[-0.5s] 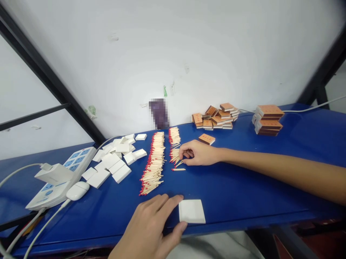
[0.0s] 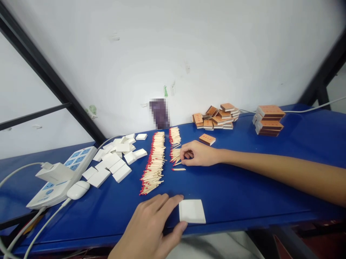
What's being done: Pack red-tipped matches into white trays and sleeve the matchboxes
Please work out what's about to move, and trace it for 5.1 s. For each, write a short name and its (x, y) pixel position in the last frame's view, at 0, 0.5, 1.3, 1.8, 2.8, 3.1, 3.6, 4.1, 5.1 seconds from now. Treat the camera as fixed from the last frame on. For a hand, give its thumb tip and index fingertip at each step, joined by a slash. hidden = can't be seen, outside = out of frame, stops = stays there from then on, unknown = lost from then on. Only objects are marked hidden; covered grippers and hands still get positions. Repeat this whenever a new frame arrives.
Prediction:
right hand: (183, 163)/(184, 164) (181, 168)/(180, 166) (182, 173)/(180, 171) (182, 163)/(178, 164) (183, 162)/(174, 164) (183, 162)/(175, 164) (183, 162)/(175, 164) (183, 161)/(182, 163) (182, 167)/(182, 167)

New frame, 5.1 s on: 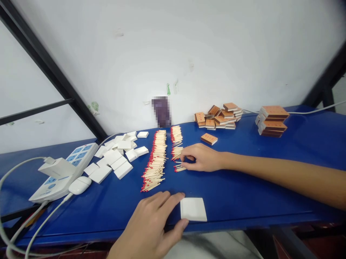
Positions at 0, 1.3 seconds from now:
right hand: (184, 165)/(184, 165) (186, 160)/(176, 162)

